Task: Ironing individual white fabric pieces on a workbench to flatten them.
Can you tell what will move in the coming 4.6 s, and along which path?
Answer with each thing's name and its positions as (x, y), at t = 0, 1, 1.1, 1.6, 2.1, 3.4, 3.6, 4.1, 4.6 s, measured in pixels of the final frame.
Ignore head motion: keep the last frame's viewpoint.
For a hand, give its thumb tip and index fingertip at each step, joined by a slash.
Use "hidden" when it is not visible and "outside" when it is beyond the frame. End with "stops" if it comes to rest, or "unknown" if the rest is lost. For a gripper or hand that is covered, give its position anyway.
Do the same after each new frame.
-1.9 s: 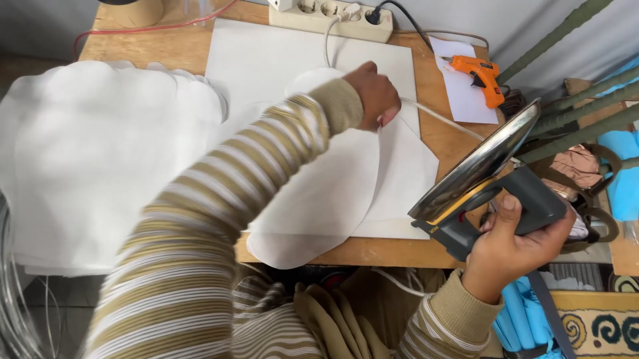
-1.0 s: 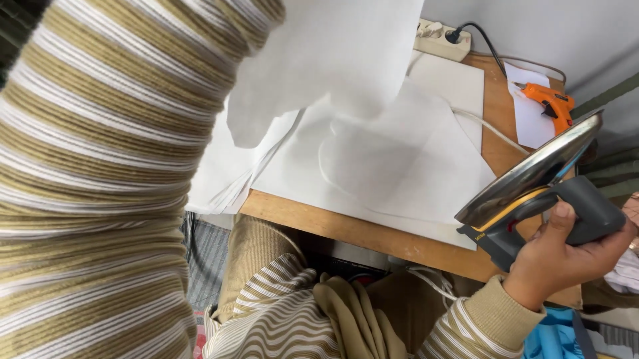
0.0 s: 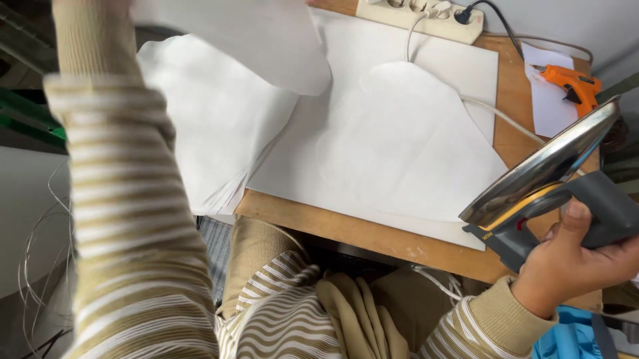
gray electric iron: (544, 189) (533, 189) (533, 187) (536, 188) (541, 187) (404, 124) (408, 124) (416, 128) (442, 131)
white petal-shaped fabric piece: hidden (206, 119) (204, 119) (388, 83) (359, 107) (310, 142) (310, 143) (312, 143) (314, 148)
right hand: (576, 203)/(601, 200) (569, 194)/(577, 192) (569, 192)/(577, 190) (566, 203)/(634, 186) (571, 200)/outside (403, 100)/(423, 88) (404, 97)/(431, 95) (414, 100)/(446, 99) (440, 104)/(461, 101)

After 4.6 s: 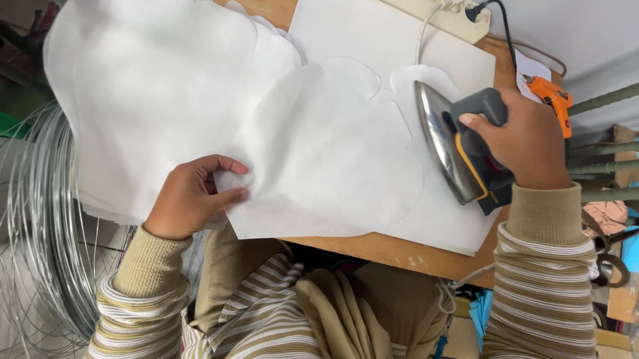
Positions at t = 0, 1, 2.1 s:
gray electric iron: (461, 145) (460, 150) (427, 126)
right hand: (465, 117)/(484, 115) (460, 125)/(492, 133) (431, 96)/(467, 103)

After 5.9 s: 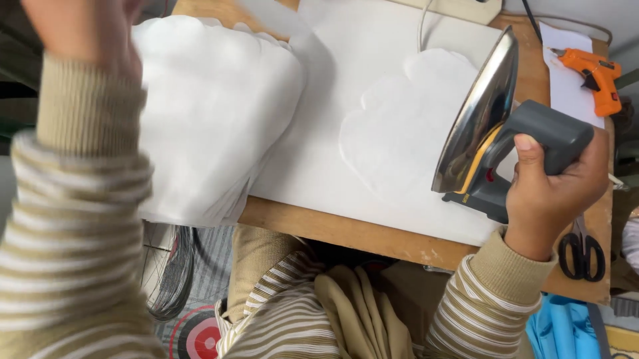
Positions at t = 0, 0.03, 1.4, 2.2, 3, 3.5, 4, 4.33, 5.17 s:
gray electric iron: (494, 135) (494, 135) (513, 159) (612, 237) (621, 254) (567, 192) (413, 158) (427, 141) (395, 146)
white petal-shaped fabric piece: (270, 15) (248, 16) (190, 122) stops
white petal-shaped fabric piece: (409, 135) (409, 135) (409, 135) (390, 157) (408, 148) (416, 155) (395, 159) stops
left hand: (134, 9)/outside (134, 9)/outside (287, 190)/(282, 165) (350, 236)/(359, 193) (439, 227)/(436, 229) (377, 180)/(383, 166) (383, 183)/(348, 133) (383, 185)/(348, 133) (378, 183)/(344, 134)
right hand: (522, 131)/(549, 137) (522, 131)/(548, 138) (550, 159)/(579, 168) outside outside (599, 192)/outside (411, 135)/(432, 111) (431, 115)/(453, 95) (398, 124)/(412, 104)

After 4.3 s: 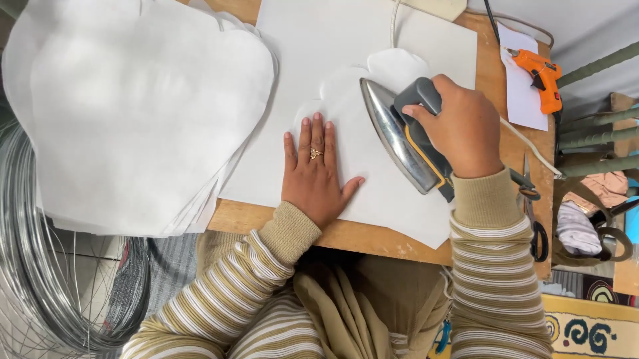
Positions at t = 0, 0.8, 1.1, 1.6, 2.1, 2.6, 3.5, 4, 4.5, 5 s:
gray electric iron: (407, 135) (378, 140) (380, 126) (389, 110) (394, 108) (417, 118) (396, 117) (407, 111) (422, 119) (374, 108)
white petal-shaped fabric piece: (374, 155) (374, 155) (374, 155) (374, 155) (374, 155) (374, 155) (356, 158) (352, 154) stops
left hand: (364, 179)/(328, 125) (359, 178)/(324, 126) (359, 178)/(323, 126) (361, 173)/(325, 123) (361, 175)/(335, 123) (361, 179)/(333, 128) (345, 144)/(321, 102) (347, 143)/(322, 98) (344, 143)/(321, 100) (340, 144)/(320, 100)
right hand: (412, 109)/(433, 89) (382, 117)/(395, 97) (382, 101)/(399, 79) (386, 83)/(420, 83) (392, 78)/(426, 79) (423, 90)/(444, 74) (396, 95)/(417, 80) (408, 79)/(441, 86) (422, 89)/(451, 96) (372, 80)/(408, 80)

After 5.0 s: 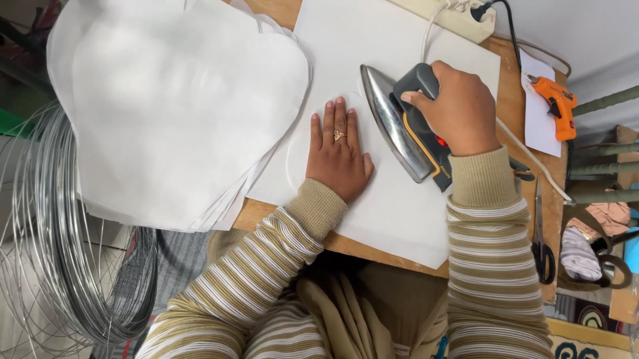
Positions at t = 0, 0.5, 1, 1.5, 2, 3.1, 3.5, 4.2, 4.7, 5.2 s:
gray electric iron: (405, 123) (411, 117) (421, 108) (458, 134) (407, 167) (436, 146) (450, 148) (416, 169) (421, 169) (444, 175)
left hand: (367, 154)/(352, 110) (369, 155)/(353, 110) (369, 154)/(353, 109) (369, 156)/(353, 110) (348, 151)/(352, 112) (385, 164)/(370, 116) (384, 163)/(370, 115) (364, 154)/(357, 114) (369, 154)/(360, 113) (371, 155)/(360, 112)
right hand: (406, 96)/(443, 99) (413, 87)/(451, 93) (423, 76)/(455, 84) (462, 106)/(488, 114) (415, 145)/(437, 138) (442, 118)/(472, 127) (458, 120)/(488, 133) (427, 146)/(452, 139) (433, 148)/(458, 144) (450, 149)/(483, 158)

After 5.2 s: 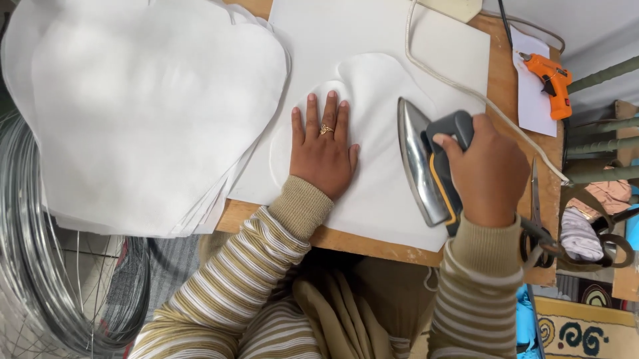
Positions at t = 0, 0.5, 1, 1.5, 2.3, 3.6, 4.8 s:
gray electric iron: (434, 163) (482, 180) (425, 179) (479, 195) (471, 180) (402, 147) (398, 130)
white petal-shaped fabric piece: (367, 152) (367, 152) (367, 152) (367, 152) (368, 153) (352, 153) (352, 153)
left hand: (358, 146)/(344, 102) (359, 158)/(349, 107) (373, 198)/(349, 108) (371, 199)/(371, 124) (367, 169)/(351, 110) (341, 158)/(324, 108) (370, 189)/(326, 107)
right hand: (439, 136)/(473, 143) (494, 152)/(517, 159) (430, 160)/(457, 145) (491, 171)/(509, 169) (483, 155)/(507, 147) (414, 122)/(440, 115) (399, 100)/(431, 93)

